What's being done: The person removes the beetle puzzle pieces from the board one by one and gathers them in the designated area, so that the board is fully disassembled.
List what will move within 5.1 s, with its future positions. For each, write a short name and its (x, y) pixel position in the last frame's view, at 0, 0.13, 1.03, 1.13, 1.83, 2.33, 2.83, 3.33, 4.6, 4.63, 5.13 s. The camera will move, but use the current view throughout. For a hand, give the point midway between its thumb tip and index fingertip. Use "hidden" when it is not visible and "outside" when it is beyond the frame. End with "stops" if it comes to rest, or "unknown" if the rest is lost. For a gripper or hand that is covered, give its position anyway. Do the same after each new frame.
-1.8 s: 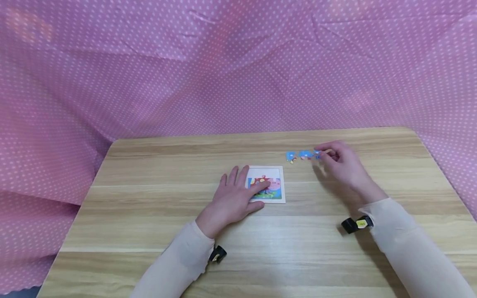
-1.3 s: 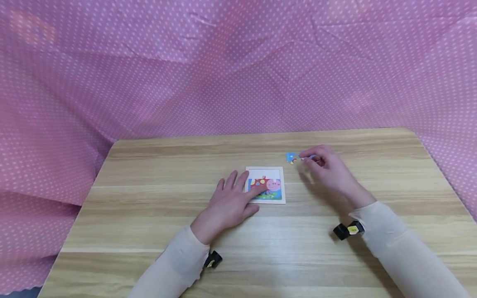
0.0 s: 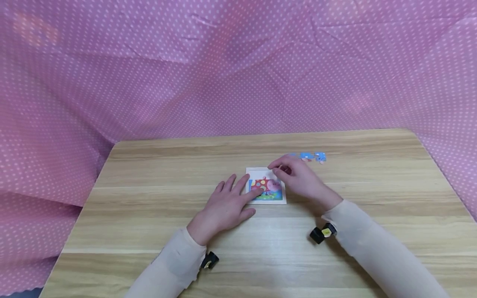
right hand: (268, 170) (263, 171) (255, 177) stops

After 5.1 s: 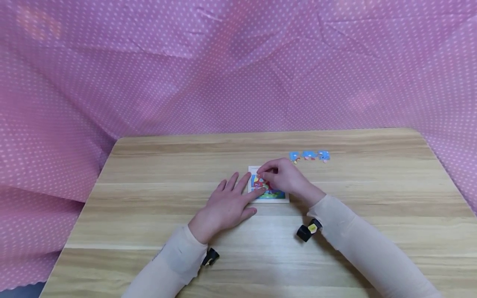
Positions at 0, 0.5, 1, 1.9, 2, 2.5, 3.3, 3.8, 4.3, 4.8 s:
blue-edged puzzle piece with red and yellow pattern: (257, 180) (268, 178) (286, 174) (297, 170) (297, 170) (297, 171) (297, 170) (296, 170) hidden hidden
right hand: (256, 175) (267, 172) (284, 168) (295, 165) (295, 165) (296, 165) (295, 167) (294, 165) (285, 167) (276, 169)

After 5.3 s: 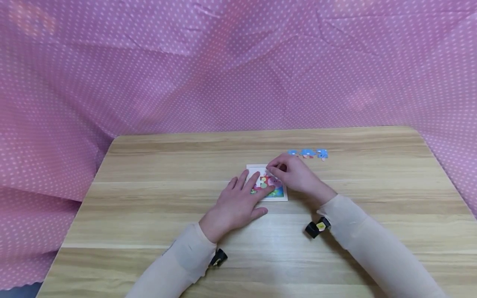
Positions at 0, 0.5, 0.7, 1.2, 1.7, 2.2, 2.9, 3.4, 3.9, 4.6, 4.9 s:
red, yellow and green center puzzle piece: (265, 180) (265, 180) (265, 180) (265, 180) (265, 180) (265, 181) (264, 180) (263, 180) (264, 180) (271, 174) (276, 171)
right hand: (265, 170) (264, 170) (264, 171) (263, 173) (263, 173) (263, 173) (261, 174) (260, 173) (261, 172) (269, 166) (275, 163)

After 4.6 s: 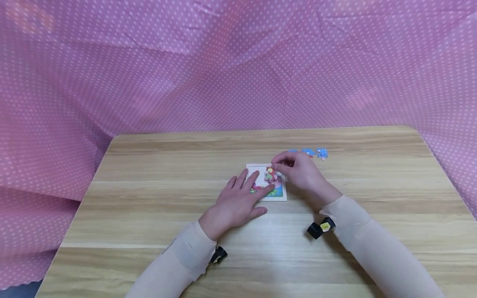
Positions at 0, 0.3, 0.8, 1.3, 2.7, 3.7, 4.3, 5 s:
red, yellow and green center puzzle piece: (271, 174) (276, 171) (290, 167) (299, 166) (311, 168) (311, 168) (310, 168) hidden
right hand: (269, 166) (275, 162) (286, 159) (297, 158) (308, 160) (307, 160) (307, 161) (294, 167)

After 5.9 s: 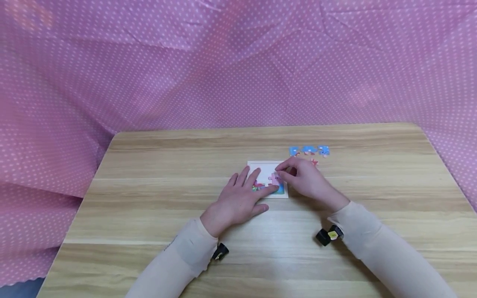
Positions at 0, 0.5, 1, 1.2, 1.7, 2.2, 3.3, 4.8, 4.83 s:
pink puzzle piece: (275, 179) (275, 179) (275, 179) (273, 179) (273, 178) (274, 178) (275, 177) (296, 175) (296, 175)
right hand: (274, 173) (270, 174) (270, 175) (271, 175) (272, 174) (272, 174) (272, 173) (291, 171) (292, 171)

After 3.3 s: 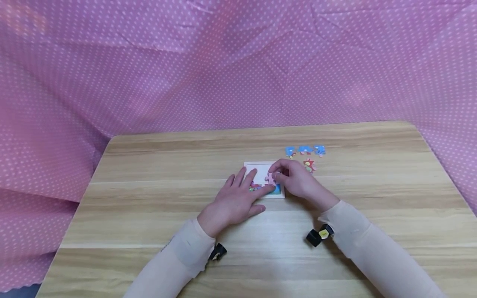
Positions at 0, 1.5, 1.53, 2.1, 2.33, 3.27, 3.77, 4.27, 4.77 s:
pink puzzle piece: (271, 178) (292, 175) (292, 175) (301, 171) (307, 171) (322, 166) stops
right hand: (269, 174) (288, 171) (288, 171) (298, 170) (304, 168) (318, 164) stops

